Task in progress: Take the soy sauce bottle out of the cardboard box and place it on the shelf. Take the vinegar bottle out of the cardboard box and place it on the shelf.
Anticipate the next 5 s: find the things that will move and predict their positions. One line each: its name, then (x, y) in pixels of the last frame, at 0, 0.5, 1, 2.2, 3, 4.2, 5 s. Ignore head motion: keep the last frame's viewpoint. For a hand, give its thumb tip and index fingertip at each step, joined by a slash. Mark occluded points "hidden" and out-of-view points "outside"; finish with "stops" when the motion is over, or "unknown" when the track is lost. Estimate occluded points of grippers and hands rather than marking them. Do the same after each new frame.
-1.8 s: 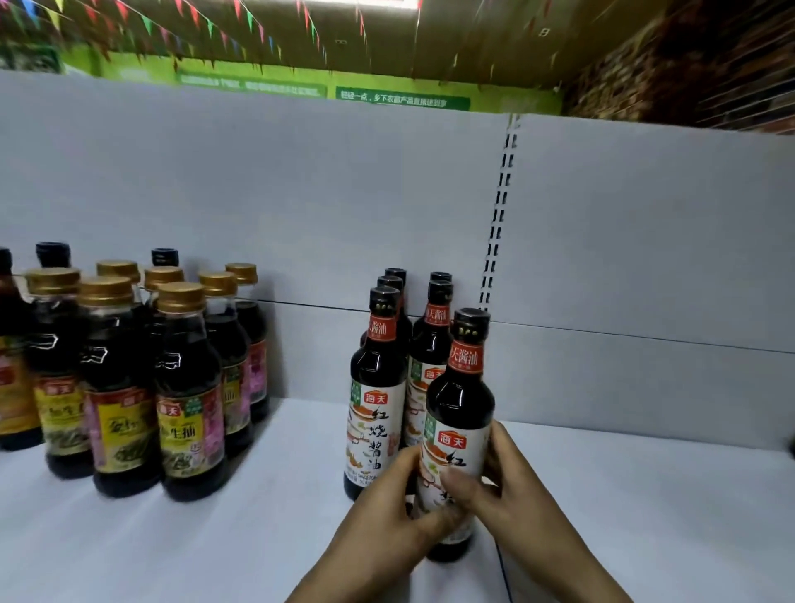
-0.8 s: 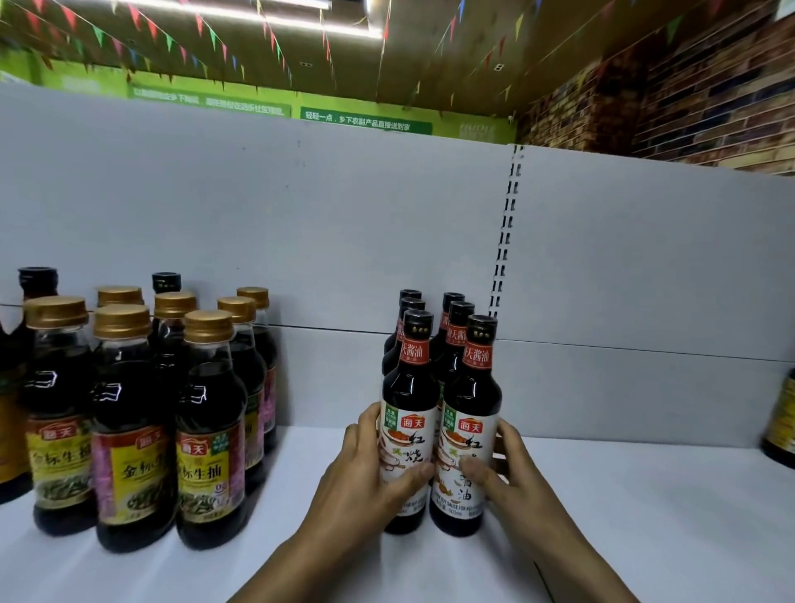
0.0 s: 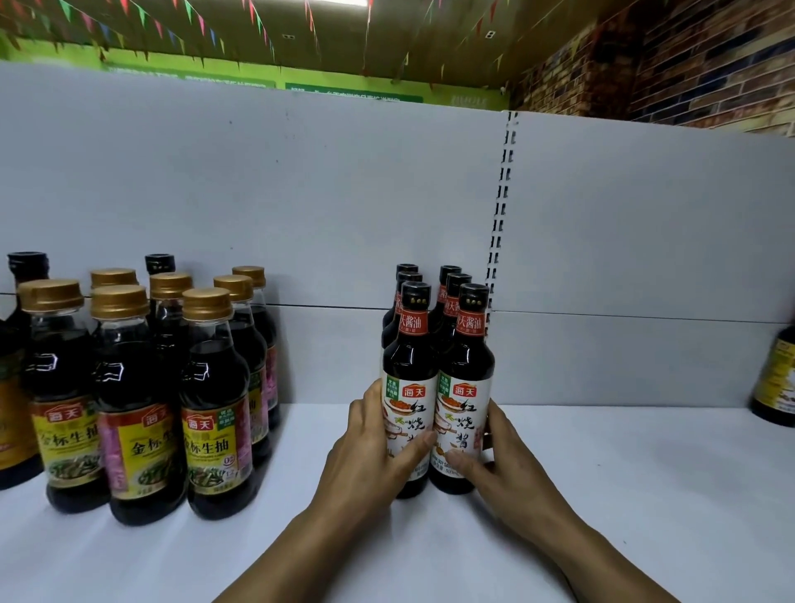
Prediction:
dark soy sauce bottle with white label and red neck band: (462, 392) (459, 393) (460, 393) (652, 522) hidden hidden hidden
left hand: (433, 427)/(398, 376) (433, 434)/(396, 376) (433, 435)/(396, 375) outside outside outside outside
right hand: (449, 448)/(463, 394) (447, 449)/(464, 395) (449, 448)/(465, 393) outside outside outside outside

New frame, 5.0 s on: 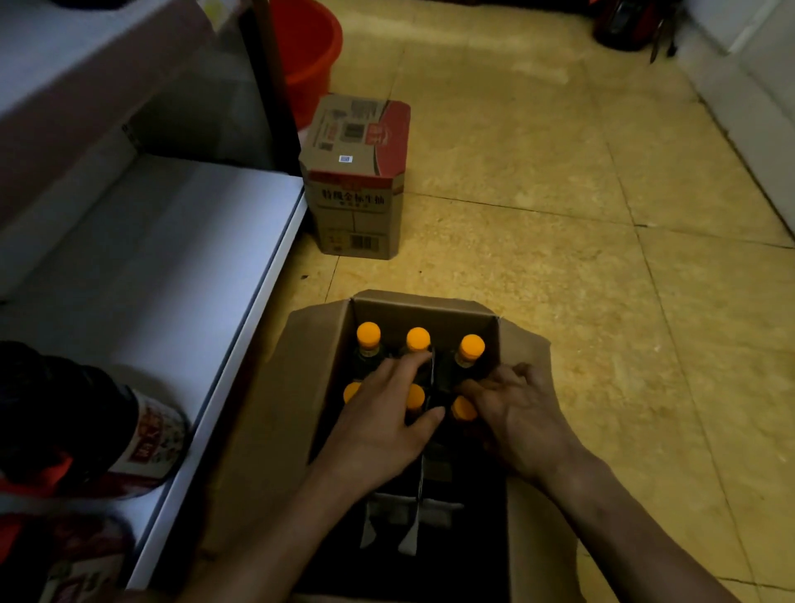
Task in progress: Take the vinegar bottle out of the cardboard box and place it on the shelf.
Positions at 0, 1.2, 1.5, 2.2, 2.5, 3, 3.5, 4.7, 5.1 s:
clear white vinegar bottle with orange cap: (461, 423) (481, 365) (491, 363) (468, 323) (478, 308) (455, 290) (451, 270) hidden hidden
left hand: (442, 404)/(433, 341) (478, 422)/(467, 342) (496, 426)/(478, 347) (480, 397)/(452, 327) (471, 419)/(465, 353) (468, 389)/(429, 328) (465, 369)/(430, 309) unknown
right hand: (470, 441)/(458, 407) (495, 309)/(502, 278) (511, 297)/(523, 257) (434, 357)/(473, 292) (479, 333)/(470, 280) (458, 333)/(451, 286) (452, 324)/(452, 280) unknown

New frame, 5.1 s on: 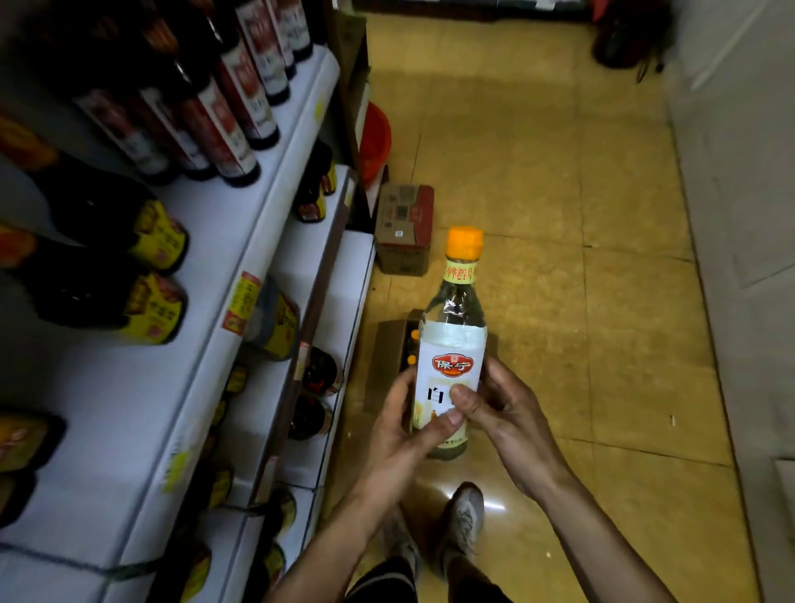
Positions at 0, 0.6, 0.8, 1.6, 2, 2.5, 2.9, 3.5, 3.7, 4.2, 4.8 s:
clear white vinegar bottle with orange cap: (451, 346) (262, 235) hidden hidden hidden hidden hidden hidden hidden hidden hidden
left hand: (463, 417)/(436, 366) (401, 378)/(363, 279) (337, 339)/(290, 229) unknown
right hand: (453, 394)/(455, 349) (376, 342)/(384, 240) (282, 290)/(307, 146) unknown

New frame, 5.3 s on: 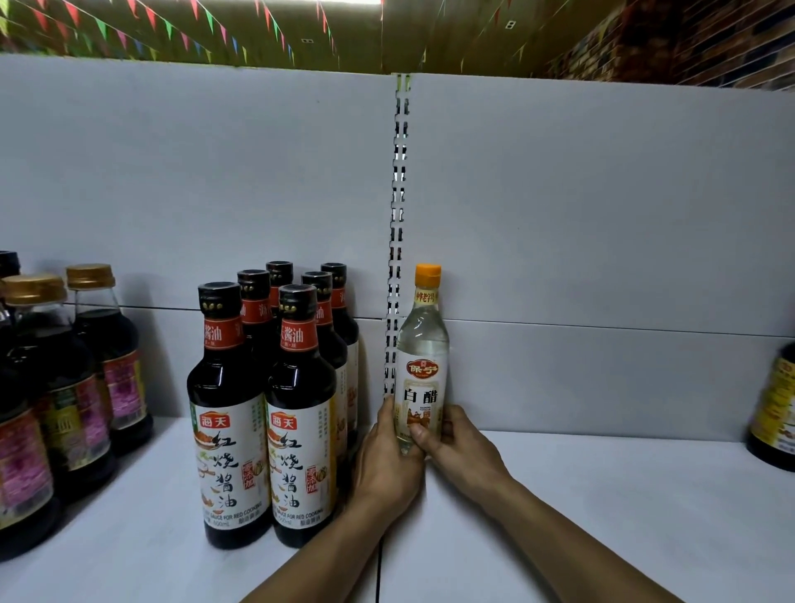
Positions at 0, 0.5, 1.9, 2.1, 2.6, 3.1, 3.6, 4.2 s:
clear white vinegar bottle with orange cap: (421, 361) (420, 360) (404, 374) (404, 374) hidden hidden hidden hidden
left hand: (424, 429)/(401, 385) (430, 432)/(399, 389) (568, 546)/(520, 455) outside/(679, 543) unknown
right hand: (410, 423)/(427, 413) (413, 426)/(430, 419) (550, 536)/(561, 501) outside unknown

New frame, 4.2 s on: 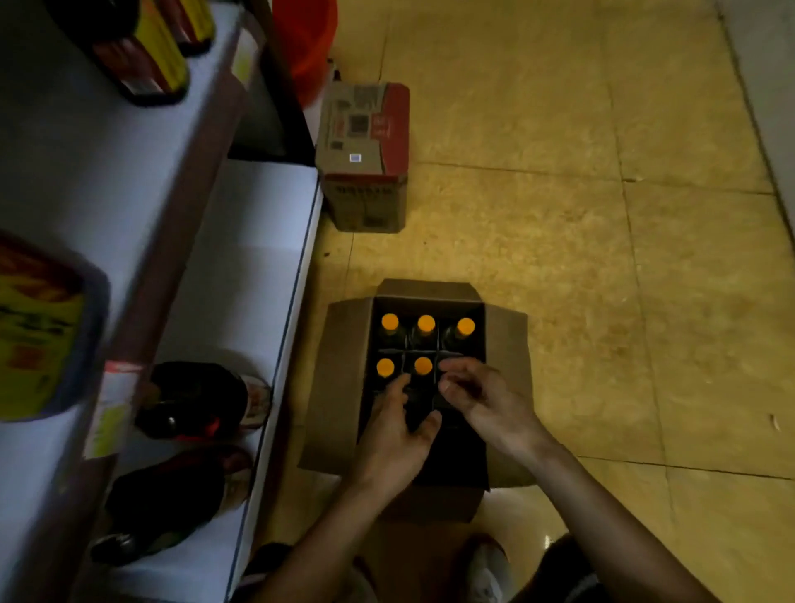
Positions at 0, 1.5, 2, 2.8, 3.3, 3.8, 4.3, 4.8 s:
clear white vinegar bottle with orange cap: (421, 382) (423, 372) (434, 365) (429, 353) (436, 330) (442, 330) (421, 323) (425, 328)
left hand: (435, 408)/(410, 365) (427, 392)/(419, 353) (437, 398)/(430, 360) (451, 396)/(425, 354) (450, 385)/(431, 344) (452, 389)/(444, 349) (434, 376)/(427, 339) (443, 376)/(431, 342)
right hand: (440, 382)/(435, 365) (418, 356)/(423, 348) (433, 344)/(435, 342) (422, 343)/(421, 324) (433, 337)/(436, 312) (450, 322)/(432, 305) (424, 347)/(417, 316) (428, 347)/(419, 324)

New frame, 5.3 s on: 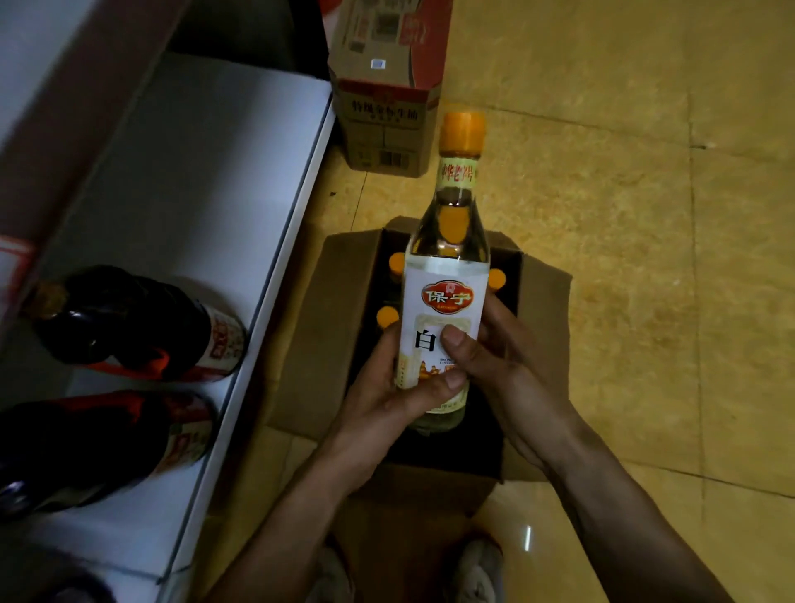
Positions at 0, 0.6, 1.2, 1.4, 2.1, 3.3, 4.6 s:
clear white vinegar bottle with orange cap: (443, 281) (536, 394) hidden hidden hidden hidden hidden
left hand: (459, 379)/(452, 320) outside/(518, 468) unknown
right hand: (445, 336)/(442, 288) (572, 550)/(525, 398) unknown

